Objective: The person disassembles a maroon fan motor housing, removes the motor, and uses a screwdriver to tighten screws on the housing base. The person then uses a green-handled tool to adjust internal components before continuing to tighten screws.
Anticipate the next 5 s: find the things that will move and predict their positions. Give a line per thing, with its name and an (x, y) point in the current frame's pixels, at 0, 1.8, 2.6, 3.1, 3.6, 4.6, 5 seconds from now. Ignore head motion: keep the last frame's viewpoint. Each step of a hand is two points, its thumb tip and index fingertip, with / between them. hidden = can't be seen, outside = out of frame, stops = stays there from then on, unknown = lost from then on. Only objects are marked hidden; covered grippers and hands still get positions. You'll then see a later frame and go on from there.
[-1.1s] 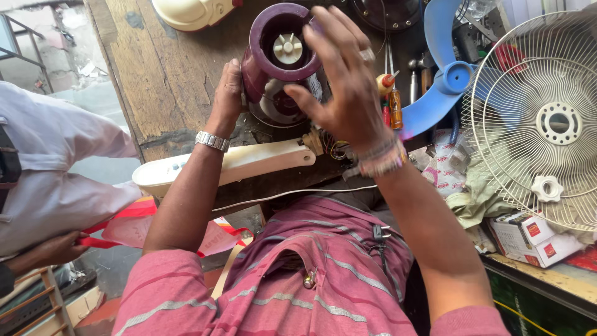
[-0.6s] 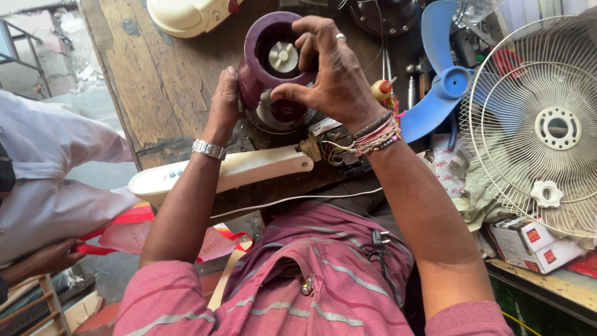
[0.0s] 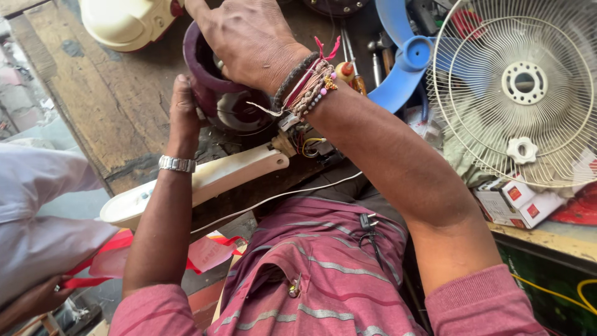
maroon motor housing: (233, 82) (219, 81) (218, 77) (257, 57) (245, 36) (268, 31) (271, 35)
left hand: (179, 78)/(202, 83) (167, 85)/(189, 94) (171, 78)/(190, 80) outside/(181, 13) (175, 6)/outside outside outside
right hand: (230, 45)/outside outside (228, 84)/(256, 34) (268, 123)/(302, 40) (280, 86)/(295, 10) (346, 218)/(344, 207) (341, 221)/(340, 211)

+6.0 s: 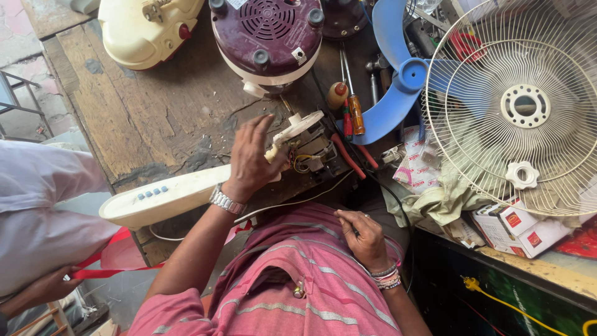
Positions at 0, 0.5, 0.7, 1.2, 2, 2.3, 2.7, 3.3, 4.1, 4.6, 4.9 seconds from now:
fan motor with cream stand arm: (224, 179) (246, 175) (255, 172) (265, 170) (253, 160) (253, 159) (249, 163) (249, 162) (238, 166) (209, 182) (178, 181)
left hand: (286, 146)/(270, 114) (303, 165)/(293, 118) (307, 164)/(297, 117) (297, 133)/(292, 125) (271, 101)/(271, 105) (273, 103)/(273, 107) (277, 110)/(274, 111) (284, 114)/(277, 120) (285, 169)/(274, 112) (249, 181)/(237, 126) (206, 151)/(172, 108)
right hand: (340, 219)/(339, 212) (342, 223)/(341, 216) (339, 224)/(339, 216) (345, 169)/(343, 161) (308, 144)/(313, 136) (305, 144)/(311, 143) (309, 159)/(327, 128) (306, 159)/(315, 149) (311, 173)/(333, 144) (288, 172)/(302, 139) (254, 144)/(261, 113)

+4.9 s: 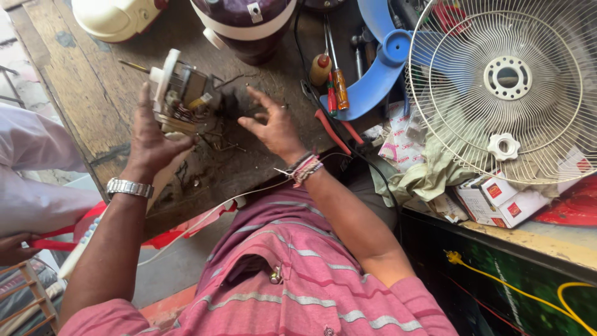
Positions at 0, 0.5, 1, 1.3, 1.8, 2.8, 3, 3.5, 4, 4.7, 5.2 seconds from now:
maroon motor housing: (244, 23) (244, 23) (273, 31) (271, 76) (278, 79) (279, 99) (270, 88) (276, 70) (276, 70) (276, 70) (288, 67)
fan motor with cream stand arm: (163, 159) (154, 115) stops
orange-handled screwdriver: (337, 71) (337, 71) (337, 71) (337, 71) (337, 71) (337, 71) (337, 71) (337, 71) (337, 71) (380, 85) (436, 72)
left hand: (192, 128)/(154, 80) (186, 63)/(135, 7) outside (209, 82)/(220, 45) (265, 158)/(246, 119) (269, 178)/(266, 137) (271, 179)/(262, 136) (270, 178)/(257, 129) (274, 176)/(261, 125) (270, 165)/(254, 128) (328, 130)/(330, 65)
right hand: (243, 120)/(250, 87) (280, 98)/(298, 67) (269, 91)/(312, 22) (296, 141)/(336, 72) (296, 144)/(297, 133) (280, 153)/(282, 119) (280, 153)/(282, 119) (348, 104)/(355, 94) (356, 95)/(354, 76) (384, 101)/(394, 85) (596, 36)/outside

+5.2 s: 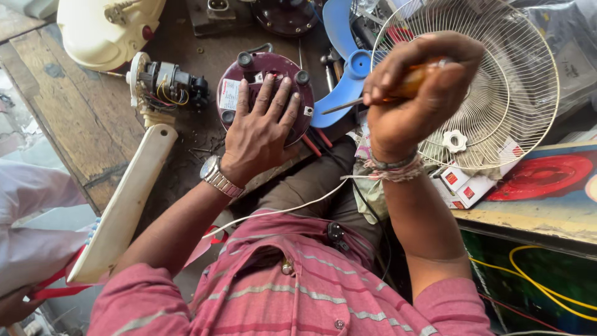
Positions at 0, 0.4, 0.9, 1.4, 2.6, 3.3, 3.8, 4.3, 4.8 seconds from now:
orange-handled screwdriver: (382, 93) (371, 71) (360, 77) (424, 126) (336, 86) (350, 70) (332, 58) (333, 53) (350, 152)
left hand: (303, 146)/(298, 93) (299, 137)/(298, 93) (302, 137)/(301, 93) (300, 144)/(295, 111) (301, 142)/(297, 102) (300, 138)/(300, 92) (301, 138)/(300, 92) (298, 137)/(297, 90) (312, 173)/(308, 142)
right hand: (461, 78)/(428, 49) (448, 44)/(408, 20) (423, 65)/(400, 35) (531, 173)/(489, 119) (343, 93)/(360, 62) (408, 25)/(388, 25) (363, 33)/(341, 39) (353, 12)/(339, 12) (391, 146)/(406, 122)

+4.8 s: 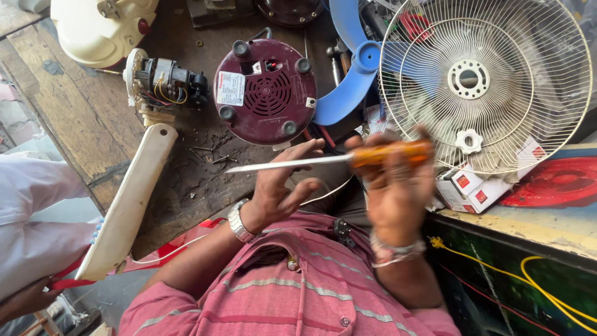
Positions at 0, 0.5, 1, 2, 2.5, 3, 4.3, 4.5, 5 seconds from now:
maroon motor housing: (266, 92) (266, 92) (266, 92) (266, 92) (266, 92) (264, 90) (264, 80) (261, 72) (260, 81)
orange-handled screwdriver: (353, 159) (350, 158) (341, 133) (311, 147) (366, 93) (339, 64) (342, 55) stops
left hand: (314, 177)/(311, 144) (259, 144)/(263, 140) (288, 152)/(290, 129) (303, 159)/(300, 148) (324, 113)/(330, 97) (323, 96)/(327, 88) (327, 92)/(321, 89) stops
right hand: (397, 151)/(415, 124) (382, 154)/(392, 139) (373, 132)/(404, 102) (335, 143)/(359, 116) (374, 104)/(450, 50) (331, 71)/(354, 1) outside/(333, 4) outside/(347, 6) outside

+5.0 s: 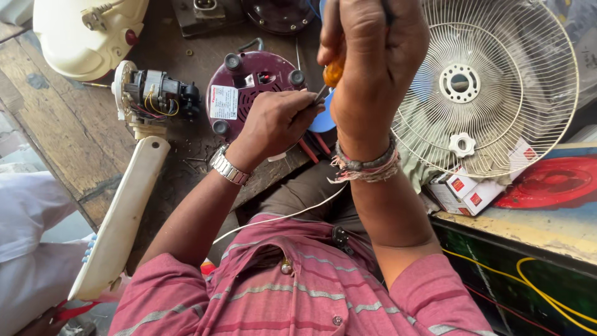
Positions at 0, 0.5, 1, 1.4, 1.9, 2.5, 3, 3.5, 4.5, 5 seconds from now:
maroon motor housing: (255, 97) (253, 99) (254, 109) (254, 125) (255, 129) (255, 128) (258, 112) (253, 102) (254, 99) (254, 96)
orange-handled screwdriver: (331, 77) (327, 72) (399, 117) (432, 153) (412, 165) (373, 157) (334, 107) (326, 67) (323, 91) (331, 75)
left hand: (319, 109)/(315, 105) (319, 109)/(314, 105) (310, 143)/(308, 108) (299, 155)/(292, 155) (299, 165)/(295, 155) (299, 164)/(298, 153) (305, 147)/(302, 126) (316, 109)/(312, 96) (323, 110)/(309, 113) (320, 104)/(306, 106)
right hand: outside/(341, 19) (351, 4)/(322, 28) (390, 115)/(459, 73) (439, 152)/(528, 135) (426, 166)/(541, 163) (376, 161)/(454, 139) (314, 112)/(334, 80) (346, 15)/(331, 37) (359, 6)/(340, 53) outside/(306, 14)

